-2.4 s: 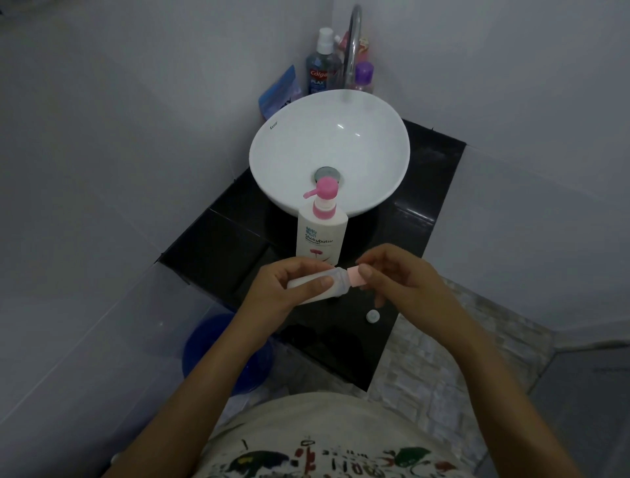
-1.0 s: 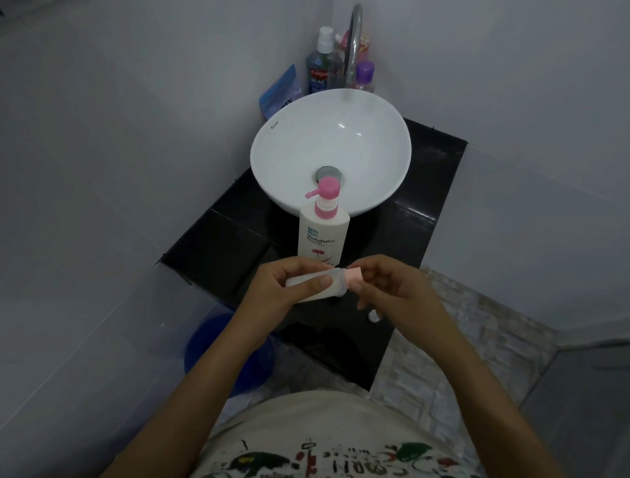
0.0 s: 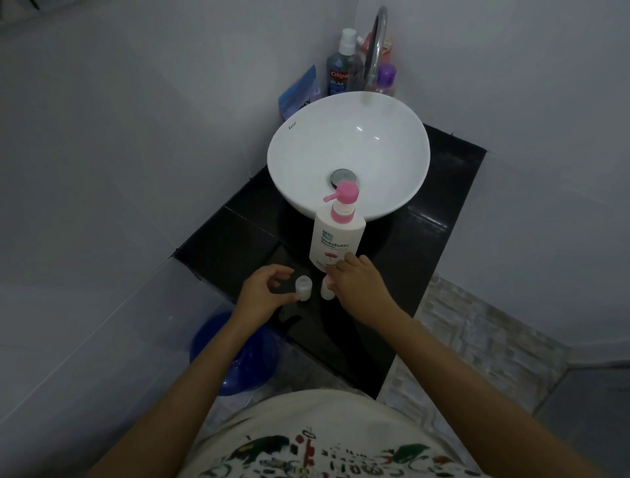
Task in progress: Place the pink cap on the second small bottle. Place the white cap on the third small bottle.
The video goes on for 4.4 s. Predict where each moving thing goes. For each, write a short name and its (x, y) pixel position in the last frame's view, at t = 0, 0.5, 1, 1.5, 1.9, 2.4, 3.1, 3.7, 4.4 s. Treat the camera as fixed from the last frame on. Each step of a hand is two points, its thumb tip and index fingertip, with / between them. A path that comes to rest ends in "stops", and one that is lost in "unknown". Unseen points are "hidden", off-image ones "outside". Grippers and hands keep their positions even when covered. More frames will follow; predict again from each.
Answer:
small translucent bottle: (303, 289) (303, 287) (297, 273) (299, 265) (330, 276) (339, 279) stops
small white cap: hidden hidden (385, 323) (378, 309) (373, 257) (380, 271) stops
left hand: (301, 296)/(295, 272) (310, 302)/(308, 280) (300, 284)/(293, 259) (298, 272)/(295, 248) (324, 279)/(329, 261) (333, 279)/(342, 262) stops
right hand: (341, 299)/(339, 286) (328, 282)/(334, 261) (381, 317)/(390, 307) (375, 305)/(378, 303) (380, 260)/(372, 243) (384, 254)/(377, 273) (382, 255)/(377, 268) (380, 261)/(376, 268) (380, 261)/(377, 270)

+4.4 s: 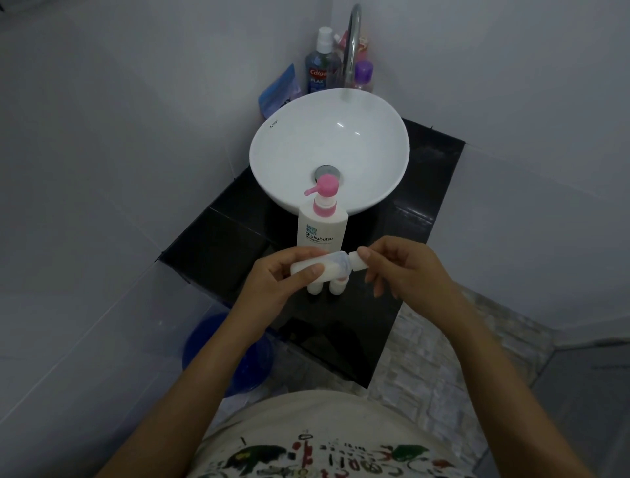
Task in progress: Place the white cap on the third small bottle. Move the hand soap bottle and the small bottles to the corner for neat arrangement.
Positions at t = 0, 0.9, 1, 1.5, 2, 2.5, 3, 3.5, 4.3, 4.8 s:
white soap bottle with pink pump: (322, 228) (322, 228) (322, 228) (322, 228) (322, 228) (322, 228) (319, 228) (226, 192) (173, 203) (173, 203)
small translucent bottle: (321, 268) (316, 262) (315, 262) (291, 276) stops
small white cap: (358, 260) (352, 252) (350, 253) (299, 263) (291, 268) stops
left hand: (316, 268)/(324, 252) (315, 268)/(318, 247) (315, 269)/(317, 246) (297, 289)/(295, 266) (293, 287)/(293, 265) (277, 263)/(280, 236) (304, 245)/(307, 223) (224, 219)/(211, 197) (178, 219)/(161, 215) (171, 235)/(155, 230)
right hand: (360, 250)/(358, 258) (352, 254)/(346, 250) (351, 252)/(344, 251) (337, 260)/(338, 248) (366, 266)/(368, 261) (347, 251)/(353, 233) (331, 249)/(331, 234) (251, 210)/(244, 198) (198, 209)/(184, 195) (206, 209)/(205, 196)

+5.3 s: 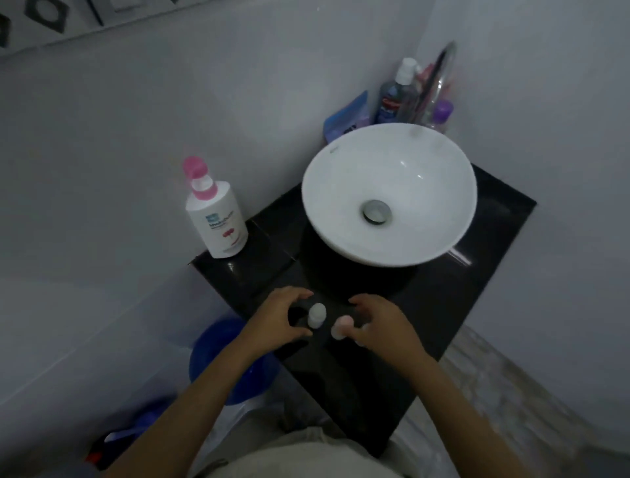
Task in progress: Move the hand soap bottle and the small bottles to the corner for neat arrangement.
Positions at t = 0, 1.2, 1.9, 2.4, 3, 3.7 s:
small bottle with pink cap: (341, 329) (248, 252) stops
small bottle with pink cap: (365, 335) (365, 335) (365, 335) (365, 335) (365, 335) (324, 291)
small translucent bottle: (316, 317) (228, 262) stops
small white cap: (318, 310) (224, 254) stops
small pink cap: (345, 323) (246, 242) (240, 240) stops
left hand: (313, 334)/(314, 295) (236, 268)/(228, 263) (236, 263)/(230, 255) (232, 277)/(220, 262) (284, 326)/(280, 311) (288, 351)/(288, 329)
right hand: (337, 328)/(348, 302) (247, 253)/(255, 248) (245, 253)/(248, 247) (249, 257)/(251, 245) (337, 294)/(348, 277) (321, 297)/(327, 285)

